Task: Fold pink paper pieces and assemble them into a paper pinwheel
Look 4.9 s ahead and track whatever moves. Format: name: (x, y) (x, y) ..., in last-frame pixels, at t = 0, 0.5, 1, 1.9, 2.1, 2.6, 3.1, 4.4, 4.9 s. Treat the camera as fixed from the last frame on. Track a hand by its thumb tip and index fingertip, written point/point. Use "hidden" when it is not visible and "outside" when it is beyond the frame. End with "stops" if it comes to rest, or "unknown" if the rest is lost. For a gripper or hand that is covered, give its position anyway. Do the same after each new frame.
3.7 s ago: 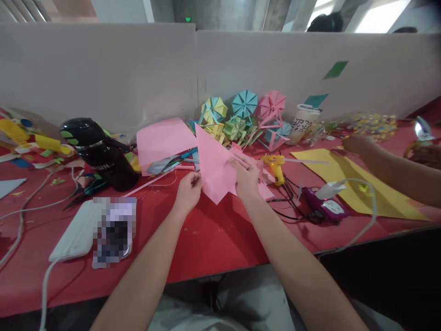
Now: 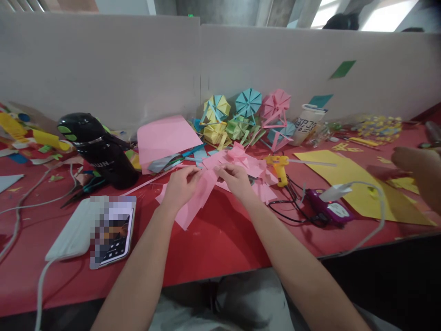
pink paper sheet with pointed corner: (194, 197) (204, 188) (209, 175) (211, 178) (212, 180) (218, 187) (218, 200) (204, 187) (200, 182)
left hand: (201, 174)/(203, 176) (186, 177)/(188, 181) (187, 167)/(188, 166) (198, 173)/(194, 164) (199, 175)/(196, 169) (187, 181)/(191, 178) (210, 195)/(210, 188) (201, 172)/(198, 174) (187, 159)/(198, 168)
right hand: (215, 166)/(218, 177) (231, 157)/(232, 167) (220, 170)/(221, 176) unknown

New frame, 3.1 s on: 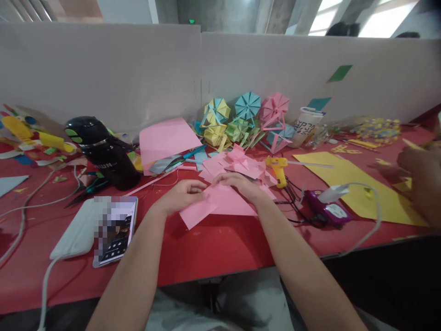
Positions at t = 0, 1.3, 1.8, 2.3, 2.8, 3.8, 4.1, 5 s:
pink paper sheet with pointed corner: (218, 200) (205, 188) (200, 183) (202, 182) (205, 182) (208, 189) (207, 190) (208, 186)
left hand: (210, 196)/(210, 189) (202, 173)/(199, 176) (188, 160)/(198, 169) (204, 180)/(197, 172) (203, 179)/(200, 173) (200, 179)/(196, 173) (200, 176)/(197, 175) (201, 174)/(197, 172)
right hand: (221, 183)/(213, 186) (212, 178)/(216, 185) (213, 176)/(215, 182) (211, 179)/(214, 174) (210, 179)/(211, 172) (209, 180)/(208, 177) (209, 181)/(208, 177) (209, 180)/(209, 173)

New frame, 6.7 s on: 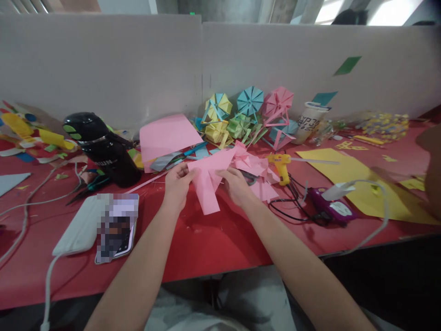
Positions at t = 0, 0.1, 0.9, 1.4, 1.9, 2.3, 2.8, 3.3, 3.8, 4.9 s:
pink paper sheet with pointed corner: (207, 178) (209, 179) (205, 182) (205, 181) (207, 177) (208, 174) (209, 172) (208, 177) (212, 176) (220, 168)
left hand: (201, 169)/(195, 165) (202, 170)/(195, 166) (202, 170)/(199, 166) (204, 170)/(199, 167) (198, 166)/(196, 165) (199, 169)/(199, 170) (203, 173)/(200, 167) (199, 164)/(202, 166) (205, 168)/(204, 176) (213, 177)/(210, 183)
right hand: (213, 172)/(211, 173) (214, 170)/(213, 172) (209, 175)/(208, 169) (207, 175)/(207, 170) (211, 173)/(212, 170) (213, 172)/(213, 173) (214, 171)/(213, 170) (214, 171)/(215, 175) (217, 167)/(220, 173) (224, 161)/(226, 168)

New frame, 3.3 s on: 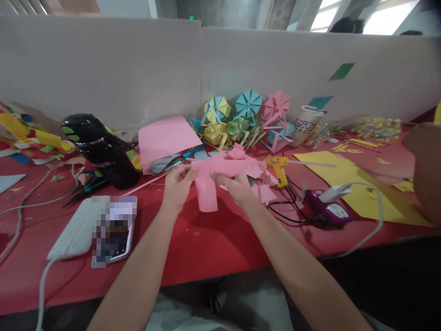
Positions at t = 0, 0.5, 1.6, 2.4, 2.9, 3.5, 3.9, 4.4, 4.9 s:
pink paper sheet with pointed corner: (207, 179) (211, 178) (219, 170) (220, 167) (211, 167) (216, 184) (218, 199) (221, 211) (202, 197)
left hand: (199, 167)/(201, 168) (204, 170)/(203, 178) (212, 179)/(209, 185) (205, 182)/(205, 181) (187, 170)/(189, 167) (194, 171)/(194, 166) (200, 179)/(200, 176) (204, 187)/(206, 190) (183, 177)/(183, 180)
right hand: (213, 173)/(214, 177) (217, 169)/(219, 175) (223, 164)/(225, 170) unknown

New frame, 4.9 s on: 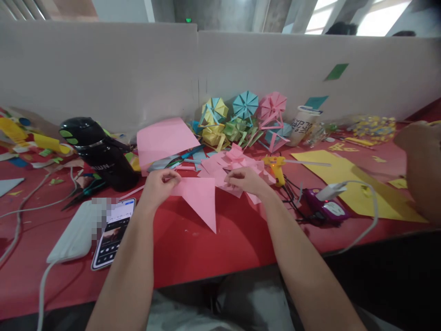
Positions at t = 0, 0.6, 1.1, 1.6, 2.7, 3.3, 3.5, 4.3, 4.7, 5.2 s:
pink paper sheet with pointed corner: (201, 198) (213, 203) (219, 192) (207, 186) (205, 192) (205, 202) stops
left hand: (182, 179)/(182, 182) (202, 185)/(204, 186) (187, 184)/(187, 187) (203, 181)/(201, 166) (193, 188)/(206, 171) (195, 196)/(200, 184) (197, 197)/(200, 182) (199, 188)/(203, 181) stops
right hand: (224, 182)/(224, 185) (209, 186)/(203, 190) (221, 177)/(216, 178) (215, 176)/(213, 168) (211, 175)/(219, 183) (215, 187)/(218, 187) (215, 187)/(215, 175) (218, 180)/(216, 173) (218, 183)/(214, 175) (217, 184)/(214, 180)

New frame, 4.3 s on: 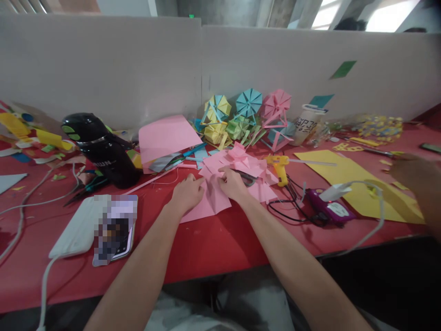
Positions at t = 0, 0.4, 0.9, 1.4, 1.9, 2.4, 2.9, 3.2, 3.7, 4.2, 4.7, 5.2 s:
pink paper sheet with pointed corner: (208, 200) (208, 200) (207, 201) (208, 195) (208, 196) (205, 192) (207, 189) (207, 189) (205, 186) (203, 187) (203, 187) (197, 188)
left hand: (200, 186)/(204, 179) (202, 183)/(205, 180) (202, 184)/(205, 180) (200, 183)/(201, 185) (201, 184)/(201, 189) (197, 182)/(198, 185) stops
right hand: (220, 178)/(217, 171) (219, 181)/(216, 173) (218, 182)/(216, 179) (217, 182)/(215, 178) (218, 185)/(214, 182) (214, 184)/(216, 179) (218, 183)/(215, 180) (214, 183)/(216, 181) (212, 185)/(218, 183) (216, 188)/(217, 186) (217, 192)/(216, 187) (219, 194)/(218, 188)

